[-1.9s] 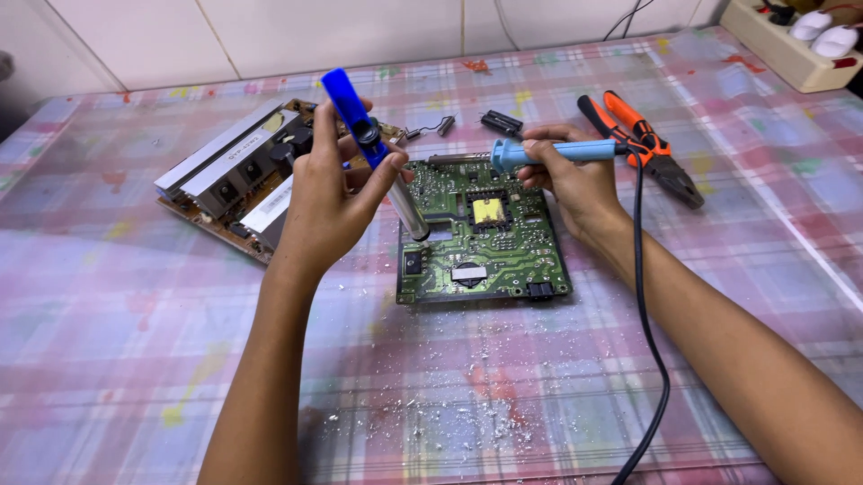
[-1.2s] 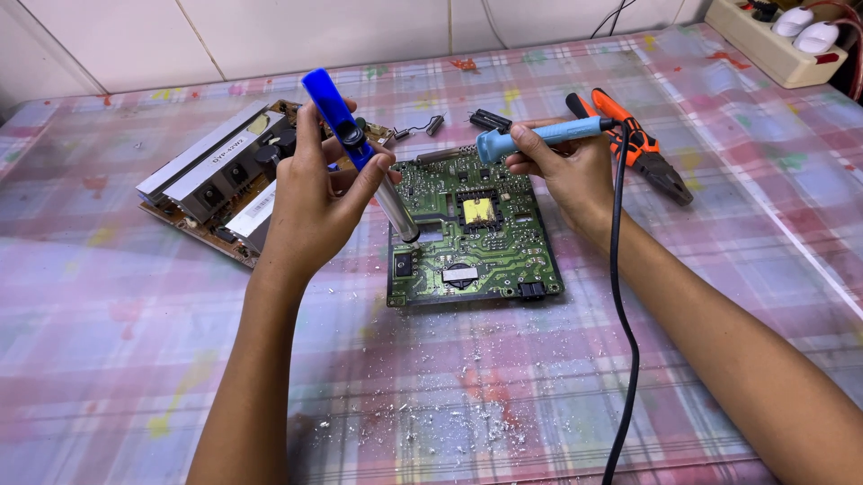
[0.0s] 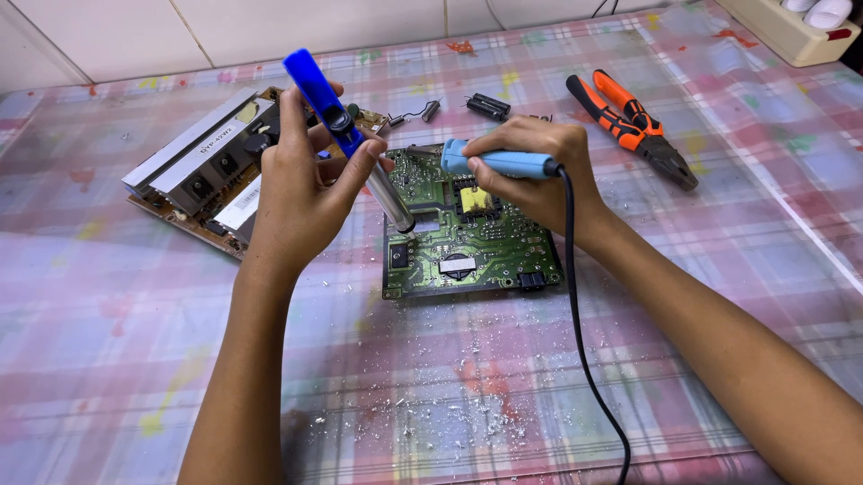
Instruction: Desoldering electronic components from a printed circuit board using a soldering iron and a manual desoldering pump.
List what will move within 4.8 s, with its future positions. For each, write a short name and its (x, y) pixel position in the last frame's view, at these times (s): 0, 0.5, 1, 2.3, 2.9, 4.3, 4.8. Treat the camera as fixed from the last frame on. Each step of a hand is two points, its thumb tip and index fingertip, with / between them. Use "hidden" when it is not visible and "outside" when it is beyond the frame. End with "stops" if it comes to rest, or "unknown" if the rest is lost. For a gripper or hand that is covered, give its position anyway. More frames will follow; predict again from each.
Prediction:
blue and silver desoldering pump: (353, 143) (324, 124) (358, 120) (347, 91) (352, 91) (359, 98) (358, 98)
light blue soldering iron: (475, 159) (512, 131) stops
left hand: (381, 139)/(344, 106) (349, 119)/(302, 87) (376, 125)/(326, 86) (360, 97)/(313, 50) (364, 96)/(315, 48) (371, 105)/(326, 56) (374, 106)/(327, 54)
right hand: (469, 157)/(466, 156) (513, 118)/(509, 122) (512, 119)/(510, 116) (510, 109)/(511, 114) (521, 105)/(518, 109) stops

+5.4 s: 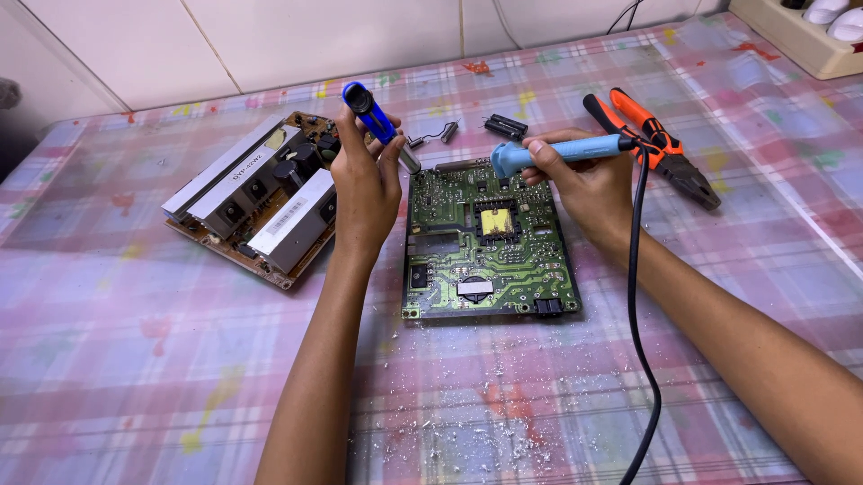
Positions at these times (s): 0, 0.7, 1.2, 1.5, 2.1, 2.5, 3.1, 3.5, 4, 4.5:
blue and silver desoldering pump: (384, 131) (381, 132) (382, 133) (381, 132) (380, 133) (379, 135) (316, 126) (310, 154) (313, 169) (302, 167)
light blue soldering iron: (530, 155) (527, 156) (524, 157) (520, 161) (520, 162) (523, 162) (571, 135) (553, 149) stops
left hand: (398, 135)/(352, 90) (394, 137)/(352, 95) (396, 139)/(354, 97) (394, 138)/(350, 97) (395, 139)/(353, 98) (392, 142)/(358, 103) (314, 116)/(289, 101) (265, 107)/(296, 109) (241, 115)/(324, 136) (274, 143)/(243, 148)
right hand: (529, 142)/(526, 144) (527, 144)/(524, 138) (524, 146)/(522, 141) (517, 154)/(515, 148) (515, 151)/(511, 149) (521, 148)/(517, 147) (577, 119)/(569, 121) (556, 135)/(549, 136) stops

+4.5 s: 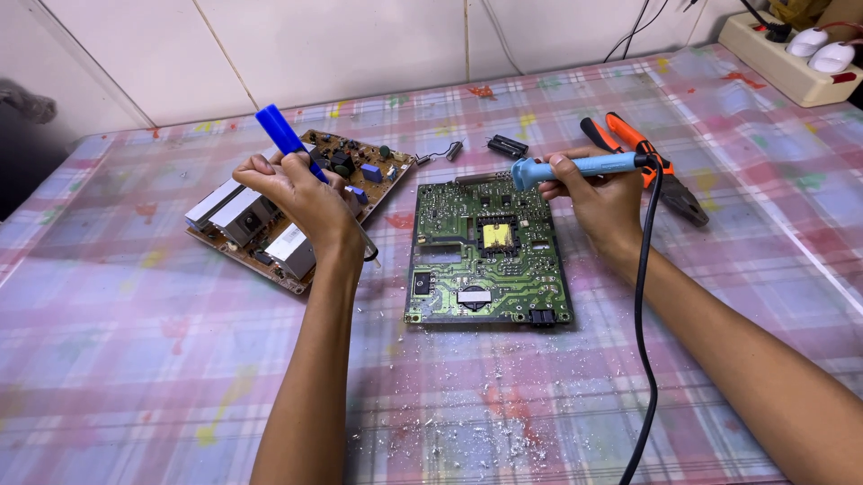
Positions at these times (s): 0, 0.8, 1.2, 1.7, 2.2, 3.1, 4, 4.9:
blue and silver desoldering pump: (318, 181) (372, 179) (372, 174) (373, 169) (371, 168) (381, 161) (380, 160) (392, 159)
light blue soldering iron: (550, 171) (546, 173) (547, 170) (547, 173) (553, 175) (549, 176) (535, 180) (537, 176)
left hand: (294, 159)/(266, 163) (366, 139)/(371, 136) (369, 137)/(371, 134) (372, 138)/(371, 136) (368, 138)/(369, 136) (398, 141)/(369, 129) (399, 142)/(357, 128) (415, 159)/(381, 141)
right hand: (554, 157)/(548, 157) (549, 158)/(545, 160) (554, 155)/(549, 155) (549, 157)/(545, 160) (556, 161)/(558, 166) (543, 164)/(545, 161) (534, 174)/(534, 168) (537, 169)/(534, 166)

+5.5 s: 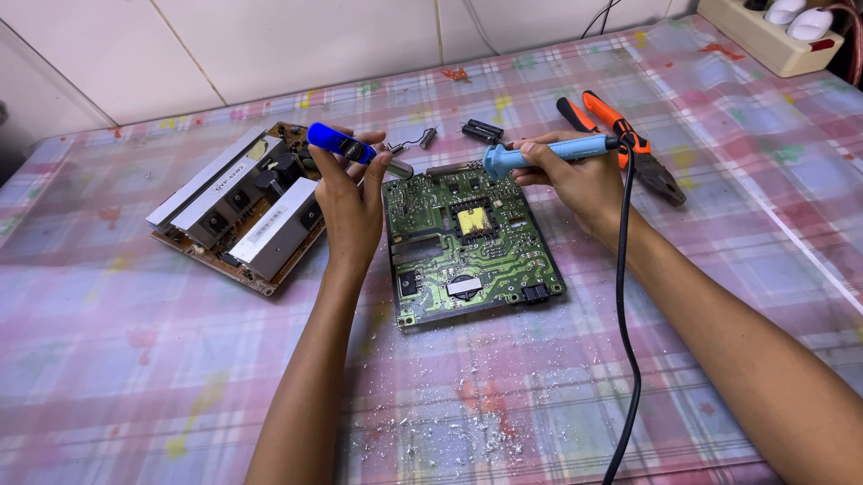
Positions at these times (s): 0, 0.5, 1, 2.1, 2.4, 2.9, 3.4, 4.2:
left hand: (382, 152)/(349, 133) (400, 151)/(375, 135) (398, 152)/(370, 129) stops

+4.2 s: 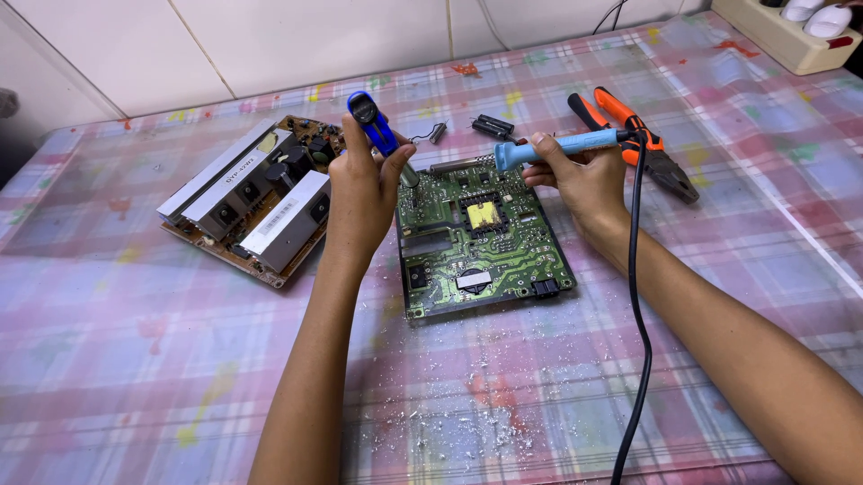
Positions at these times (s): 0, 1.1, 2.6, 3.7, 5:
blue and silver desoldering pump: (384, 140) (346, 137) (367, 142) stops
left hand: (409, 147)/(379, 121) (369, 134)/(331, 114) (392, 143)/(359, 123) stops
right hand: (533, 133)/(536, 148) (517, 163)/(521, 149) (517, 149)/(518, 143) (515, 151)/(519, 148) (525, 142)/(528, 147)

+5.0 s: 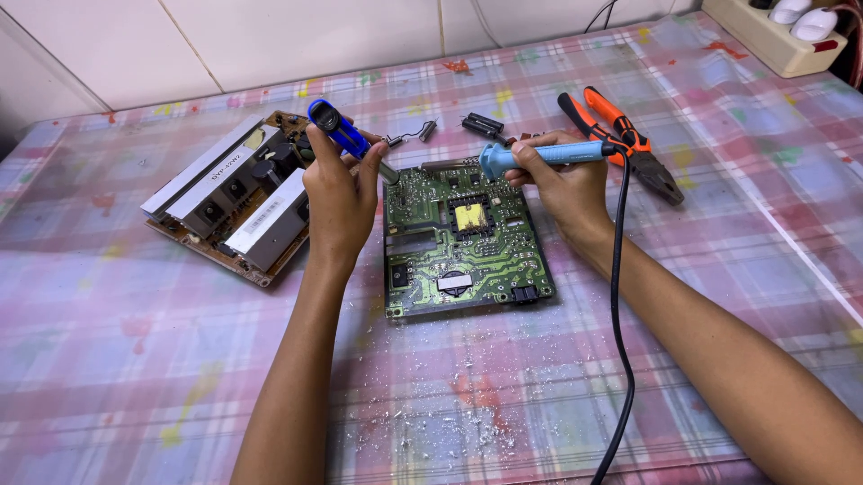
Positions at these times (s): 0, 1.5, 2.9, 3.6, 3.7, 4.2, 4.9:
blue and silver desoldering pump: (355, 141) (356, 141) (286, 156) (294, 154) (291, 153) (351, 133) (361, 143)
left hand: (379, 145)/(346, 123) (381, 145)/(349, 123) (225, 129)/(301, 146) (272, 129)/(261, 133) (274, 139)/(251, 137) (385, 134)/(362, 107) (382, 140)/(359, 124)

